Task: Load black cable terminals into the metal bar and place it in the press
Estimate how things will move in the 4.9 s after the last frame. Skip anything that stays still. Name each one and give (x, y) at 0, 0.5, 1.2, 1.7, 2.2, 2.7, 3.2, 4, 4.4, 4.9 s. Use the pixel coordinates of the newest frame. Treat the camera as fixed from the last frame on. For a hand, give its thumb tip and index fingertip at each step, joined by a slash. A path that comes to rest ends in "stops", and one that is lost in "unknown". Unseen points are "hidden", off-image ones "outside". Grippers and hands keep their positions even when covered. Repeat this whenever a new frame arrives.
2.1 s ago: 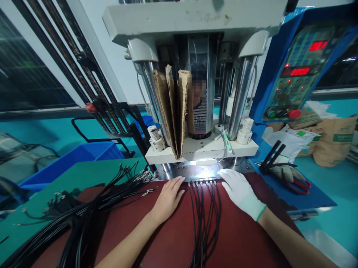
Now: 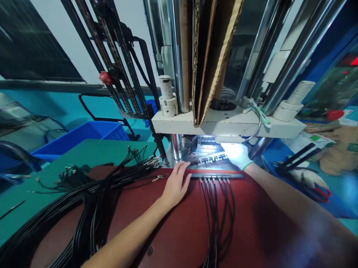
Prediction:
slotted metal bar: (209, 159) (207, 164) (196, 165) (204, 167) (209, 167) (207, 167) (206, 165) (213, 166) stops
clear plastic scrap: hidden hidden hidden (218, 163) outside outside hidden hidden hidden hidden
left hand: (188, 175)/(190, 165) (187, 165)/(190, 158) (192, 165)/(193, 164) (192, 166)/(193, 165) (192, 167)/(191, 167) (195, 168)/(193, 168) (191, 166)/(193, 164) (206, 168)/(204, 169) (206, 167)/(206, 169) (205, 168)/(208, 169)
right hand: (223, 149)/(222, 145) (223, 167)/(222, 165) (196, 168)/(197, 167) (216, 158)/(216, 160) outside outside (222, 165)/(218, 160) (220, 167)/(218, 163) stops

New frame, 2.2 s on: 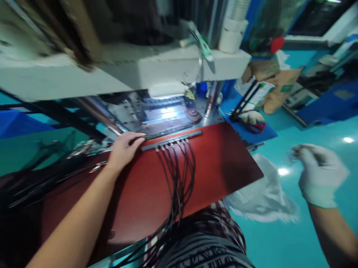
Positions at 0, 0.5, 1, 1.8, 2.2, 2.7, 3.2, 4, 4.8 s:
slotted metal bar: (167, 132) (165, 133) (163, 132) (171, 130) stops
clear plastic scrap: (292, 155) (274, 178) hidden hidden hidden hidden hidden hidden hidden
left hand: (144, 138)/(146, 138) (148, 138)/(147, 139) (144, 137)/(147, 134) (162, 134)/(162, 136) (161, 133)/(163, 136) (160, 135)/(165, 135) (162, 133)/(164, 137) (173, 133)/(175, 134) (167, 133)/(167, 131)
right hand: (301, 152)/(297, 145) (279, 175)/(276, 175) (180, 127)/(176, 122) (180, 129)/(177, 126) (180, 128)/(177, 126) (179, 129)/(177, 127) (179, 129)/(177, 127) stops

